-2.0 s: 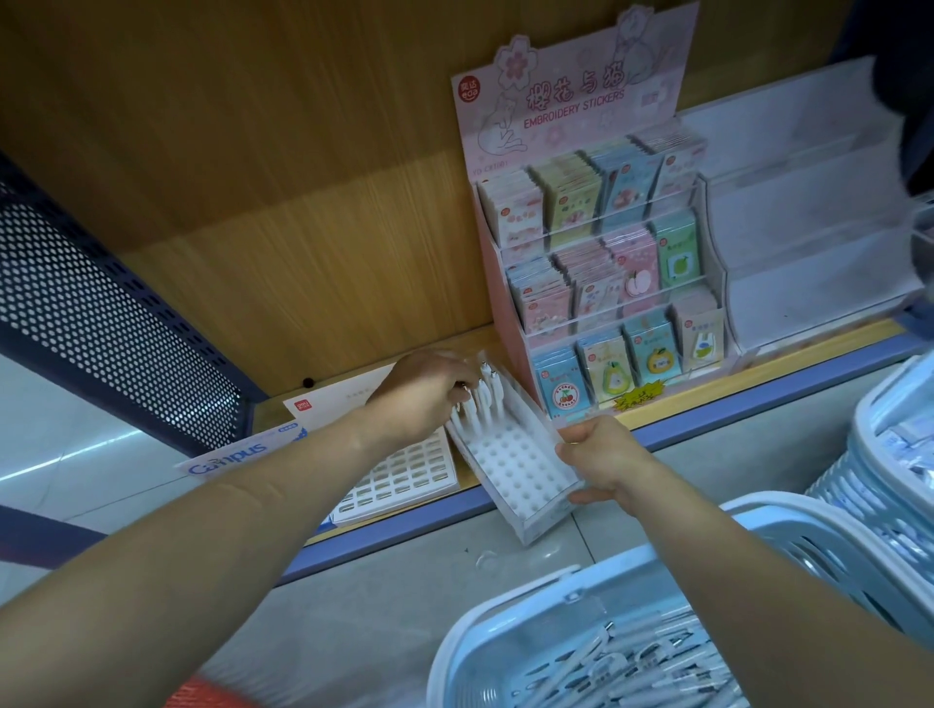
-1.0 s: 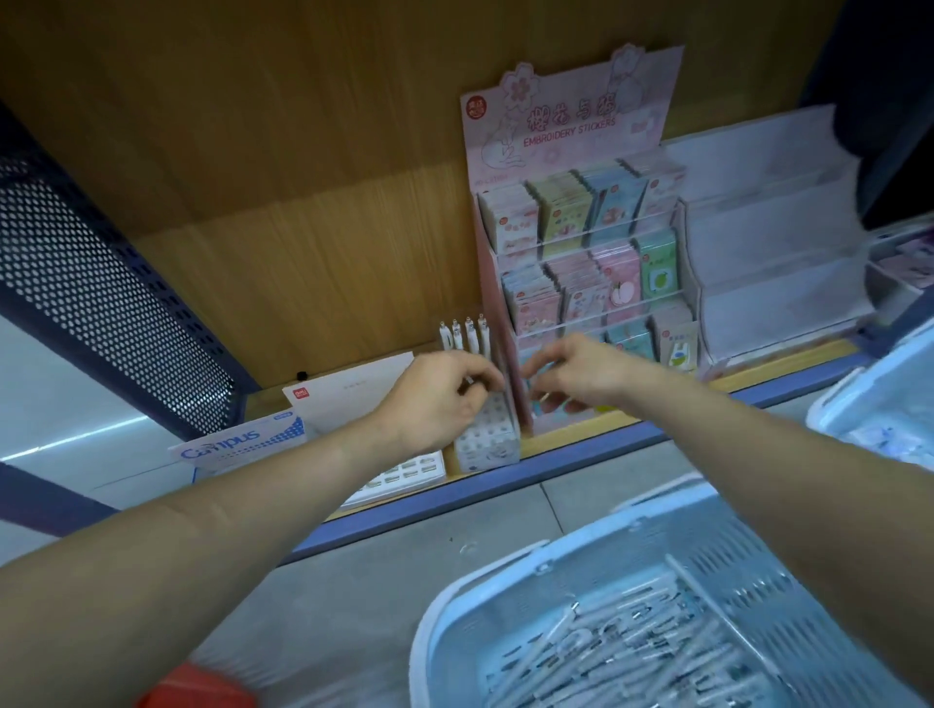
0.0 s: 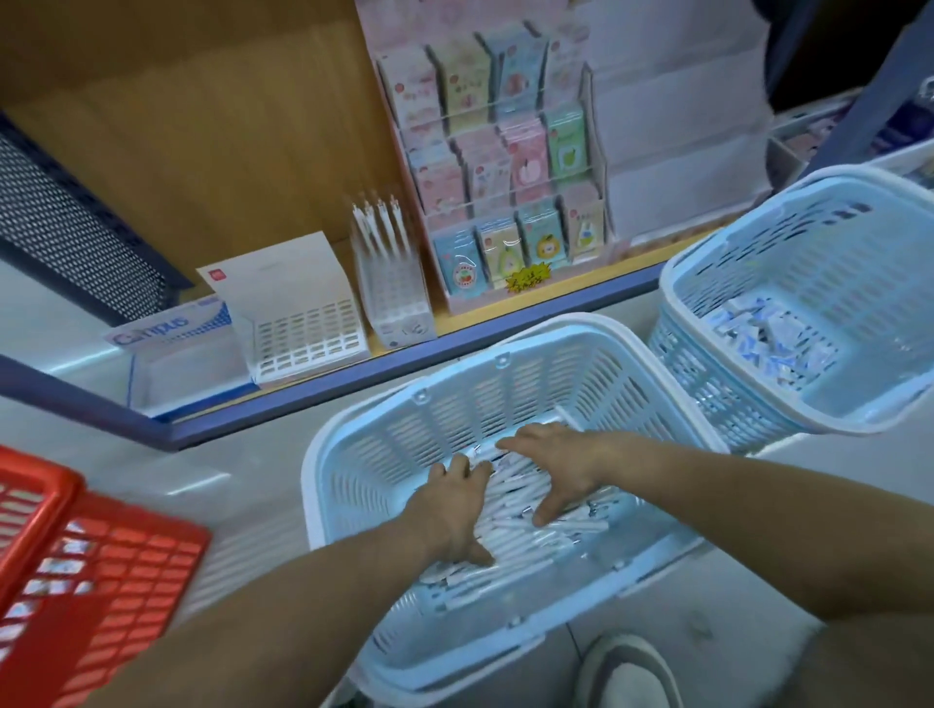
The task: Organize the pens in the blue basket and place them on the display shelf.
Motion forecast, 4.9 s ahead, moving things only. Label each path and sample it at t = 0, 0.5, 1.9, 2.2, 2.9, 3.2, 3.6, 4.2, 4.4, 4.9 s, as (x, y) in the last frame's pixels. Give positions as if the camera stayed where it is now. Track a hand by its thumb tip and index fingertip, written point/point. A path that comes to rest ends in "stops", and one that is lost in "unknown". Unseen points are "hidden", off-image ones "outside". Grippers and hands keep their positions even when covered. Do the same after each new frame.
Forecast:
bunch of white pens: hidden (531, 484) (457, 295) (404, 201) (391, 269) (403, 272) (439, 270) (445, 275) (441, 270) (405, 266)
white pen: hidden hidden (289, 275) (320, 201) (336, 226) (350, 231) (364, 306) (372, 303) (336, 250) (379, 191)
left hand: (491, 564)/(484, 467) (476, 512)/(466, 491) (344, 267)/(337, 297) (342, 129)/(359, 182) (361, 174)/(363, 183) (370, 180)/(382, 199) (377, 316)/(359, 316) (402, 299)/(398, 298) (357, 191)/(371, 209) (395, 210)/(396, 207)
right hand: (535, 521)/(496, 438) (557, 499)/(554, 468) (406, 308)/(423, 315) (341, 175)/(345, 206) (354, 234)/(338, 252) (371, 245)/(364, 255) (411, 252)/(407, 260) (421, 253)/(418, 262) (417, 247)/(415, 256) (376, 227)/(357, 232)

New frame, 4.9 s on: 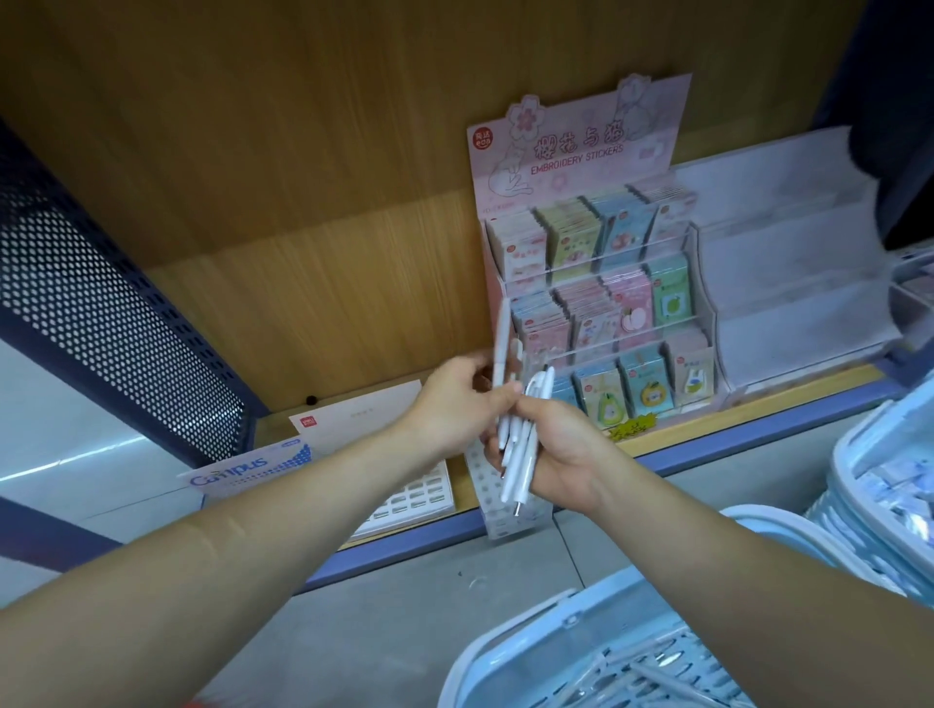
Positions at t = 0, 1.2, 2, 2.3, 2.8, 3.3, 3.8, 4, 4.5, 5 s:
clear plastic pen holder: (501, 496) (501, 496) (501, 496) (501, 496) (501, 496) (501, 496) (501, 496) (501, 496) (480, 481) (477, 484)
bunch of white pens: (525, 438) (568, 446) (568, 448) (569, 451) (567, 452) (560, 453) (580, 450) (577, 449) (564, 454) (560, 452)
white pen: (501, 358) (457, 400) (464, 410) (459, 408) hidden hidden hidden hidden hidden hidden
white pen: hidden hidden hidden hidden (518, 404) (501, 398) (494, 406) (493, 406) (498, 420) hidden
left hand: (518, 378)/(518, 374) (442, 380)/(451, 373) (465, 391)/(472, 386) (453, 387)/(464, 388) (447, 392)/(469, 389) (478, 362)/(478, 362) (486, 383)/(487, 375) (484, 388)/(493, 383) (488, 403)/(498, 400) (474, 387)/(494, 369)
right hand: (495, 395)/(474, 399) (537, 419)/(532, 427) (531, 423)/(529, 428) (530, 424)/(529, 430) (525, 429)/(528, 430) (521, 421)/(519, 430) (553, 423)/(542, 424) (545, 419)/(542, 426) (530, 436)/(523, 427) (514, 428)/(514, 430)

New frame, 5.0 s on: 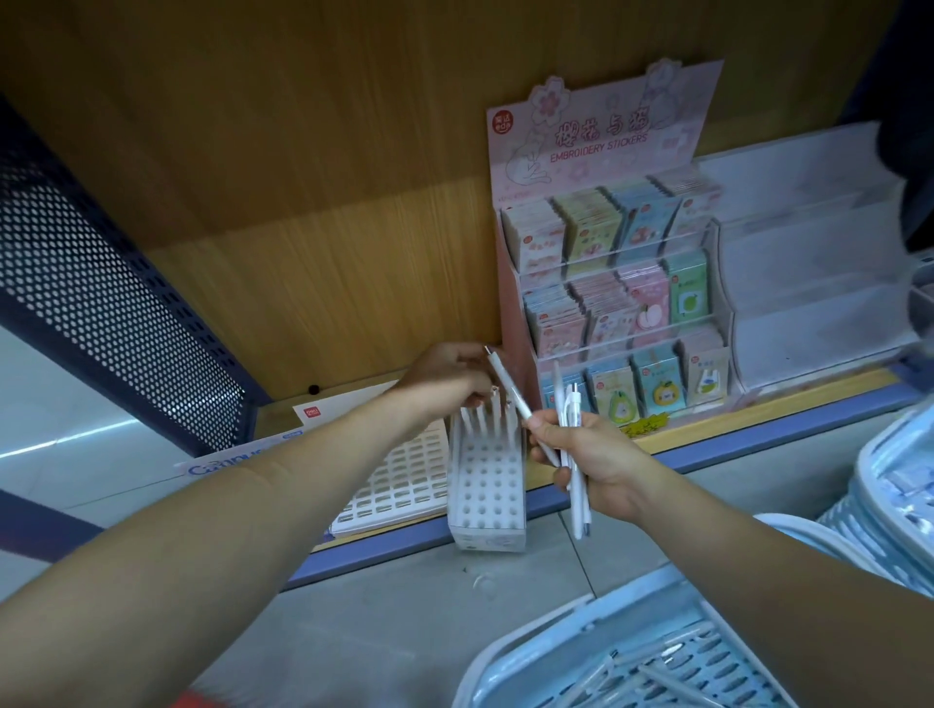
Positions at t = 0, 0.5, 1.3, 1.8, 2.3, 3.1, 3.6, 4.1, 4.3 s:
clear plastic pen holder: (487, 482) (487, 482) (487, 482) (483, 494) (513, 512) stops
bunch of white pens: (574, 453) (585, 464) (582, 468) (564, 469) (580, 448) (570, 459) (580, 447) (585, 470) (592, 475)
white pen: (518, 400) (494, 415) (478, 425) (486, 438) (496, 447) hidden hidden hidden hidden
white pen: hidden hidden hidden hidden hidden (517, 390) (467, 444) (456, 451) (460, 449)
left hand: (487, 383)/(507, 365) (464, 369)/(468, 371) (473, 400)/(478, 403) (484, 419)/(490, 428) (506, 434)/(504, 426) (523, 400)/(530, 420) (434, 430)/(451, 437) (463, 448)/(461, 446) (468, 442)/(463, 442)
right hand: (526, 426)/(527, 428) (555, 447)/(547, 438) (543, 431)/(540, 434) (506, 474)/(535, 447) (539, 473)/(561, 444) (509, 429)/(512, 438) (555, 401)/(537, 401) (551, 440)/(539, 438) (559, 434)/(544, 434)

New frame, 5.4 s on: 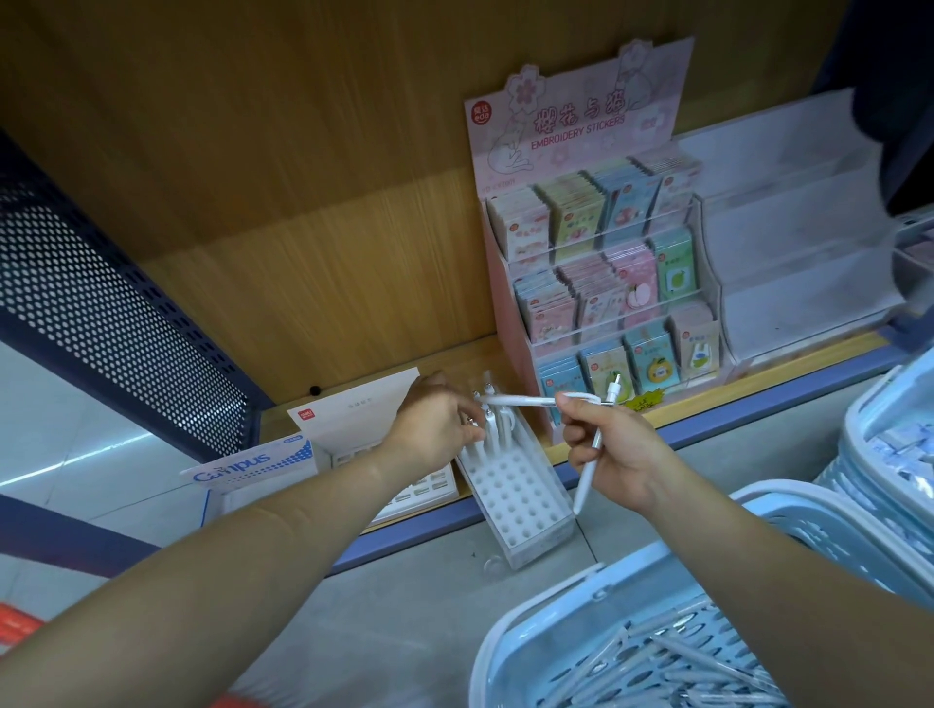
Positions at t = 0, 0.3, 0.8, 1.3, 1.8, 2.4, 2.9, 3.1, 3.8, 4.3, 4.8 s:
clear plastic pen holder: (517, 491) (517, 491) (517, 491) (517, 491) (517, 491) (517, 491) (517, 491) (517, 491) (518, 489) (520, 468) (532, 471)
bunch of white pens: (595, 435) (595, 437) (565, 432) (564, 434) (549, 437) (534, 436) (505, 453) (500, 409) (500, 437) (502, 419) (501, 424)
white pen: (537, 400) (545, 389) (533, 420) (473, 428) (466, 440) (475, 441) hidden hidden hidden hidden hidden
left hand: (487, 434)/(487, 422) (453, 390)/(474, 380) (517, 359)/(511, 339) (477, 409)/(481, 399) (469, 420)/(472, 414) (462, 432)/(475, 410) (533, 382)/(527, 383) (510, 369)/(498, 372) (516, 422)/(514, 420) (498, 396)/(509, 399) (495, 401)/(515, 388)
right hand: (553, 406)/(556, 403) (559, 385)/(562, 390) (516, 385)/(503, 390) (560, 387)/(547, 392) (550, 400)/(543, 397) (545, 411)/(556, 390) (499, 422)/(522, 389) (538, 428)/(540, 408) (548, 468)/(532, 459) (558, 452)/(549, 444) (568, 437)/(572, 433)

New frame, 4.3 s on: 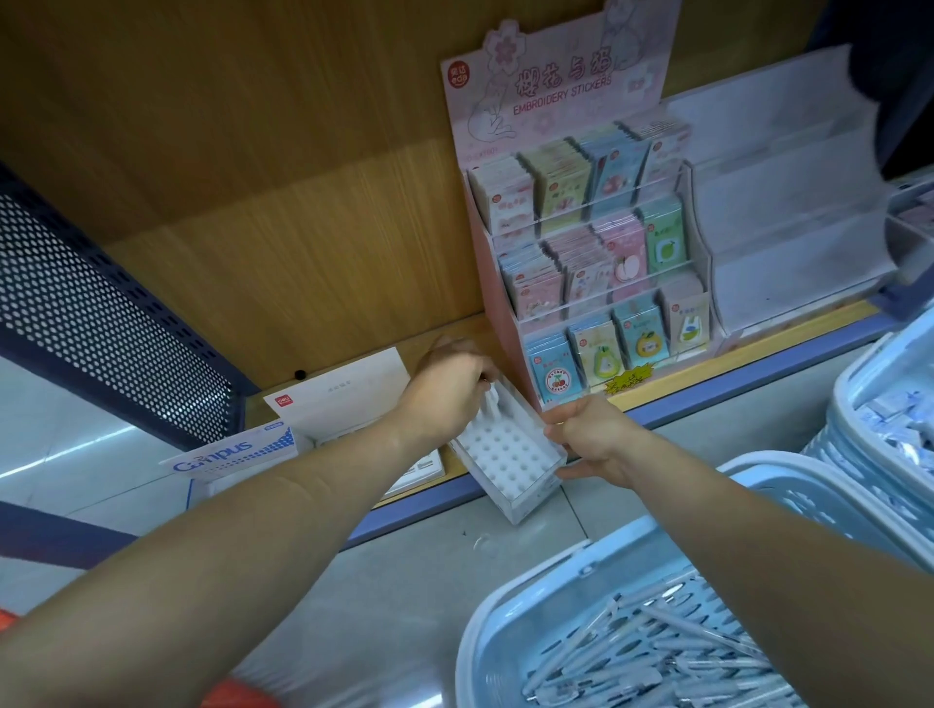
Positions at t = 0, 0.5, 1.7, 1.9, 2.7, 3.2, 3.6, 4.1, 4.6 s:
clear plastic pen holder: (506, 448) (519, 450) (539, 448) stops
bunch of white pens: hidden hidden hidden (684, 679) (732, 684) (670, 443) (623, 396) (604, 394) (620, 352)
white pen: hidden hidden hidden hidden hidden hidden hidden (577, 424) (507, 338)
left hand: (484, 376)/(495, 378) (480, 380)/(501, 367) outside/(634, 656) outside/(625, 667) outside (684, 407)/(700, 407) (633, 350)/(616, 359) (581, 356)/(585, 364) (503, 326)/(505, 326)
right hand: (546, 431)/(537, 422) (556, 415)/(561, 411) (721, 671)/(682, 606) outside/(705, 641) (771, 664)/(749, 655) (668, 376)/(638, 387) (633, 342)/(560, 362) (575, 351)/(556, 368) (574, 333)/(570, 343)

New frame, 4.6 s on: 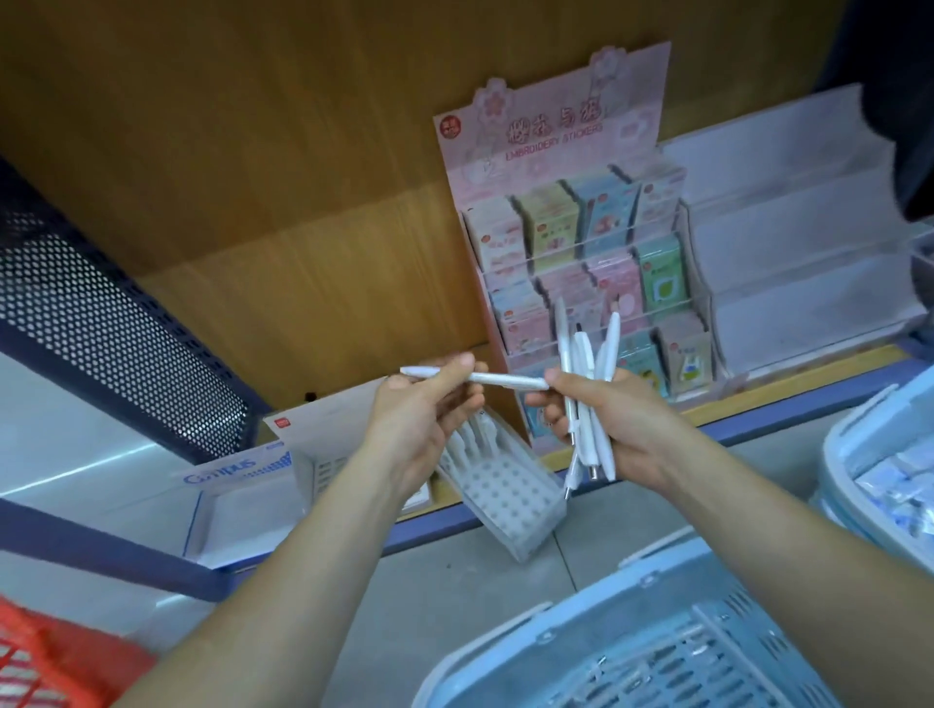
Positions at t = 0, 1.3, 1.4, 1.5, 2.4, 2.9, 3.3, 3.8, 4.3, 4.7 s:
bunch of white pens: (587, 397) (593, 429) (592, 429) (589, 431) (559, 437) (540, 414) (563, 436) (559, 454) (558, 448) (558, 440)
white pen: (476, 378) (464, 440) (460, 441) (458, 440) (469, 448) hidden hidden hidden hidden hidden
white pen: hidden hidden hidden hidden hidden hidden (502, 406) (453, 444) stops
left hand: (471, 367)/(474, 366) (479, 435)/(479, 431) (473, 436)/(473, 430) (471, 433)/(470, 427) (476, 425)/(477, 417) (516, 393)/(520, 397) (471, 373)/(460, 360) (457, 432)/(456, 424) (451, 435)/(457, 426) (463, 430)/(462, 418)
right hand: (542, 376)/(538, 385) (559, 395)/(556, 398) (557, 397)/(552, 400) (552, 400)/(546, 404) (517, 429)/(535, 433) (504, 437)/(518, 423) (519, 407)/(530, 429) (524, 411)/(524, 430) (509, 441)/(516, 439) (522, 429)/(515, 427)

